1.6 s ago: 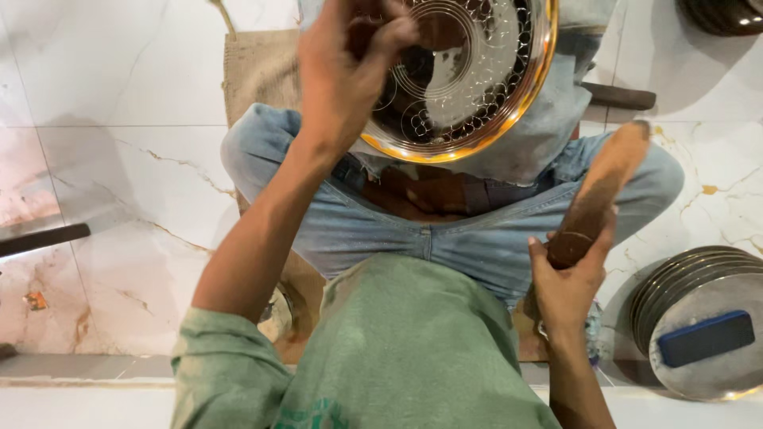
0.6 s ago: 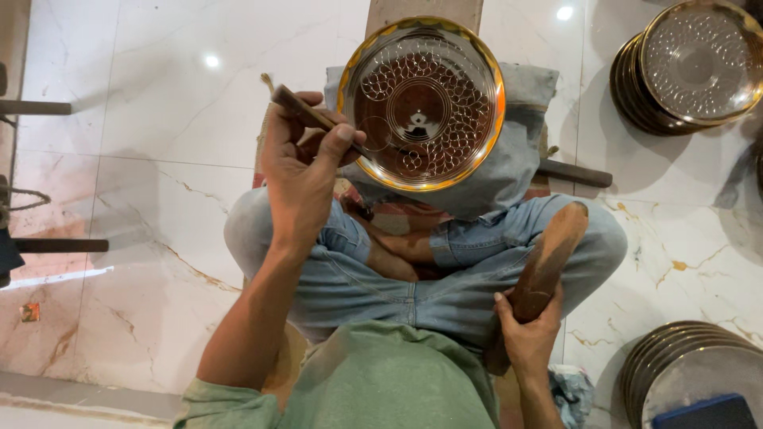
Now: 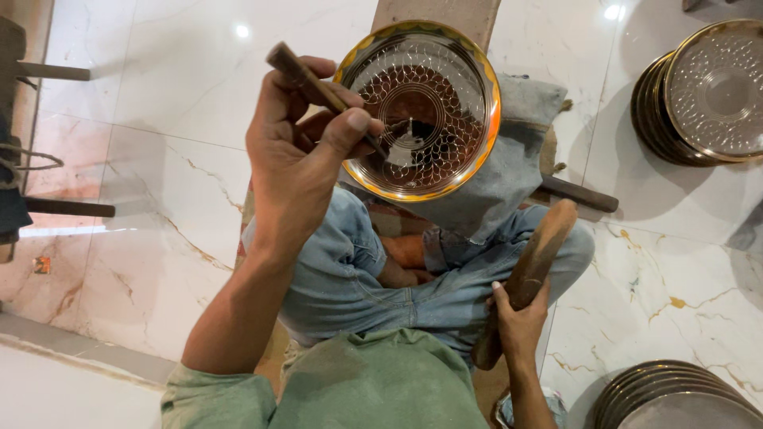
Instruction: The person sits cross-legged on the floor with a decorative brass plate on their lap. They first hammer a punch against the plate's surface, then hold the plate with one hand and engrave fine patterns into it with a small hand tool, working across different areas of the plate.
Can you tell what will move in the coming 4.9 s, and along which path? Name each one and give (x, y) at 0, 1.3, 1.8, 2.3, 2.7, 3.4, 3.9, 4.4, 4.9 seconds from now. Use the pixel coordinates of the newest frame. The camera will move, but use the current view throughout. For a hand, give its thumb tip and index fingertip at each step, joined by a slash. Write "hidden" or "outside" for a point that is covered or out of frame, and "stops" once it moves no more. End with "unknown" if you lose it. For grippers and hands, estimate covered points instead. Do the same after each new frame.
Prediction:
small metal engraving punch: (328, 101) (382, 108) (382, 106) (412, 109) (462, 136) (449, 119) (452, 132) (456, 134) (455, 138)
long wooden mallet stick: (527, 280) (508, 257) (504, 264) (513, 265) (538, 229) (534, 129) (526, 153) (536, 234) (565, 190)
left hand: (358, 116)/(330, 74) (394, 124)/(383, 97) (394, 123)/(383, 96) (423, 131)/(421, 101) (448, 148)/(483, 123) (447, 141)/(463, 105) (445, 150)/(465, 120) (443, 153)/(478, 122) (440, 153)/(473, 126)
right hand: (496, 282)/(527, 264) (476, 265)/(502, 255) (472, 270)/(502, 260) (473, 277)/(531, 250) (501, 259)/(564, 220) (546, 181)/(556, 112) (531, 201)/(541, 134) (500, 266)/(561, 232) (515, 214)/(560, 168)

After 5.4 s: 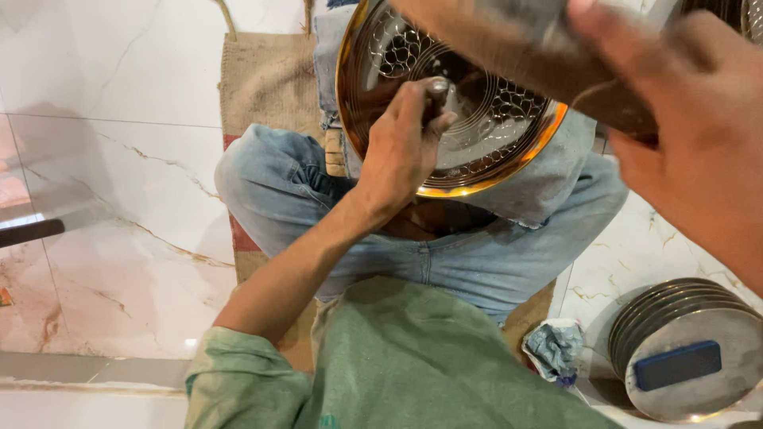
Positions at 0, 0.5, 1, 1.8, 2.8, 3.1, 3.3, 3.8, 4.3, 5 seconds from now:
small metal engraving punch: (434, 100) (431, 93) (489, 116) (500, 119) (407, 112) (410, 118) (426, 112) (487, 125) (474, 102) (436, 98)
long wooden mallet stick: (572, 72) (630, 67) (655, 153) (632, 223) (495, 79) (491, 93) (535, 102) (570, 157) (601, 168) (592, 91)
left hand: (451, 116)/(435, 88) (451, 113)/(438, 80) (478, 136)/(509, 100) (479, 135)/(530, 107) (433, 120)/(414, 93) (431, 121)/(412, 98) (442, 121)/(431, 91) (472, 144)/(503, 116) (466, 124)/(491, 75) (440, 123)/(438, 84)
right hand: (628, 145)/(582, 44) (599, 122)/(612, 18) (596, 209)/(645, 151) (563, 228)/(673, 211) (574, 121)/(523, 27) (564, 136)/(521, 35) (616, 153)/(563, 56) (578, 203)/(642, 141) (560, 223)/(644, 182) (601, 154)/(580, 72)

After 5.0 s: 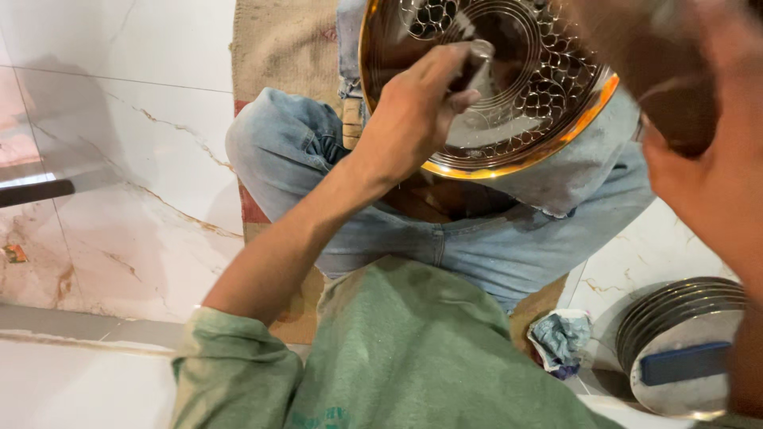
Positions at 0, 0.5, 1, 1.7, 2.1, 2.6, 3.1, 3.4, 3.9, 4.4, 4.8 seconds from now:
small metal engraving punch: (470, 68) (417, 121) (468, 89) (520, 116) (492, 70) (454, 83) (414, 122) (418, 135) (425, 155) (431, 135) (489, 90)
long wooden mallet stick: (656, 66) (497, 83) (606, 75) (602, 200) (706, 174) (594, 86) (467, 77) (475, 137) (474, 113) (513, 91) (671, 75)
left hand: (471, 97)/(474, 51) (435, 109)/(415, 97) (481, 105)/(477, 70) (501, 132)/(545, 101) (484, 103)/(499, 42) (467, 105)/(461, 61) (432, 124)/(411, 107) (429, 145)/(420, 129) (443, 135)/(427, 116) (453, 126)/(434, 112) (494, 119)/(496, 82)
right hand: (654, 140)/(648, 41) (586, 113)/(482, 42) (668, 116)/(651, 22) (570, 241)/(645, 205) (634, 181)/(742, 109) (656, 121)/(638, 29) (589, 122)/(489, 72) (542, 155)/(442, 112) (586, 141)/(479, 102) (626, 104)/(517, 41) (645, 154)/(641, 59)

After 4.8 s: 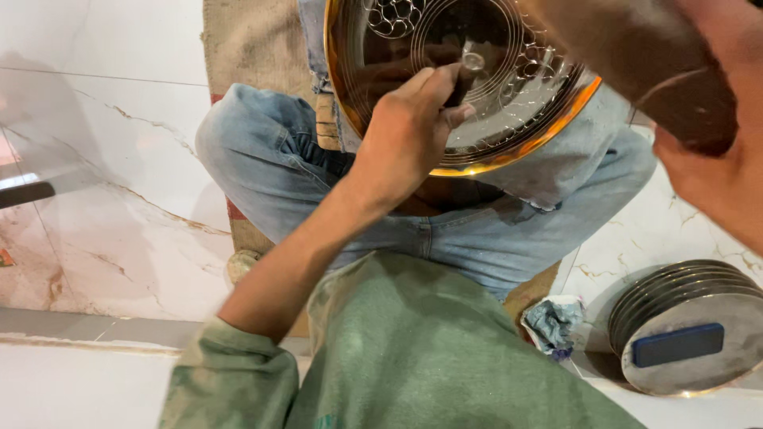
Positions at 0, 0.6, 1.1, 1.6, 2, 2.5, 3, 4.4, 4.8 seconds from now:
small metal engraving punch: (463, 79) (508, 162) (546, 140) (524, 166) (424, 98) (407, 110) (484, 99) (505, 113) (417, 116)
long wooden mallet stick: (650, 60) (565, 223) (579, 268) (565, 263) (644, 190) (532, 50) (702, 83) (644, 158) (635, 69)
left hand: (469, 109)/(469, 70) (486, 172)/(493, 156) (517, 162)/(546, 145) (495, 172)/(538, 161) (460, 117)/(437, 74) (432, 118)/(411, 102) (476, 123)/(502, 78) (488, 142)/(523, 103) (445, 122)/(420, 89)
right hand: (624, 145)/(617, 44) (536, 253)/(586, 224) (513, 273)/(606, 270) (536, 290)/(561, 257) (573, 253)/(652, 190) (596, 97)/(563, 7) (635, 159)/(676, 95) (617, 195)/(708, 137) (636, 131)/(663, 37)

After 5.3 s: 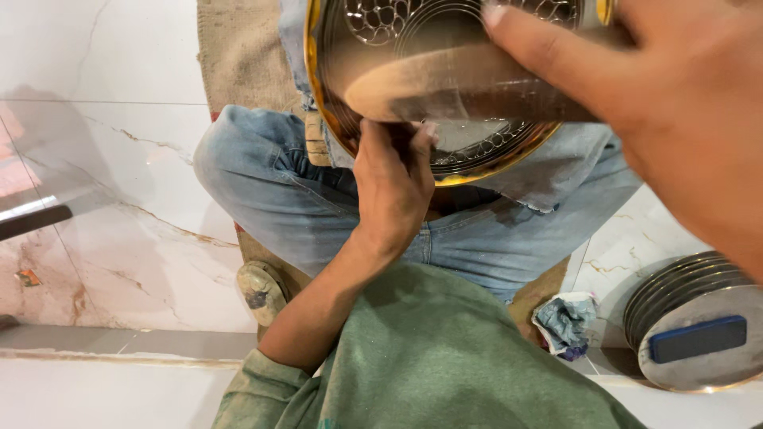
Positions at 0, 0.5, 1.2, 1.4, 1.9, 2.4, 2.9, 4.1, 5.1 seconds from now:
small metal engraving punch: (402, 133) (481, 105) (523, 120) (523, 137) (500, 110) (414, 124) (409, 127) (512, 92) (477, 85)
long wooden mallet stick: (513, 86) (695, 89) (622, 216) (647, 212) (690, 152) (535, 75) (491, 75) (629, 180) (701, 62)
left hand: (428, 126)/(403, 112) (477, 132)/(489, 89) (505, 152)/(555, 102) (498, 156)/(553, 118) (490, 133)/(525, 89) (441, 125)/(416, 107) (436, 121)/(414, 116) (509, 130)/(550, 80) (481, 114)/(493, 67)
right hand: (556, 94)/(537, 29) (642, 147)/(665, 75) (551, 244)/(625, 218) (575, 236)/(676, 211) (626, 186)/(711, 128) (646, 126)/(559, 44) (582, 87)/(531, 8) (573, 226)/(659, 188) (657, 127)/(701, 45)

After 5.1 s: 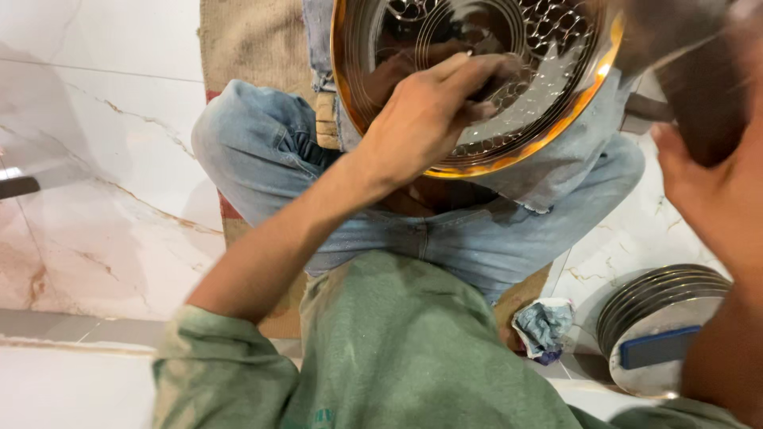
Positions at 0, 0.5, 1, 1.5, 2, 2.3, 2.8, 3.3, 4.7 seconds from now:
small metal engraving punch: (491, 81) (417, 109) (432, 118) (499, 81) (530, 96) (536, 111) (486, 71) (416, 123) (500, 91)
long wooden mallet stick: (697, 77) (519, 56) (563, 85) (683, 90) (633, 174) (653, 223) (707, 74) (521, 96) (613, 98)
left hand: (491, 110)/(510, 64) (446, 113)/(418, 101) (457, 107)/(437, 97) (489, 108)/(503, 68) (511, 122)/(562, 71) (509, 127)/(563, 103) (486, 103)/(492, 58) (436, 110)/(410, 91) (495, 108)/(504, 74)
right hand: (652, 137)/(700, 62) (624, 99)/(589, 38) (605, 107)/outside (659, 171)/(661, 83) (568, 211)/(656, 170) (580, 205)/(703, 192) (652, 122)/(675, 71) (601, 109)/(529, 39) (652, 149)/(695, 86)

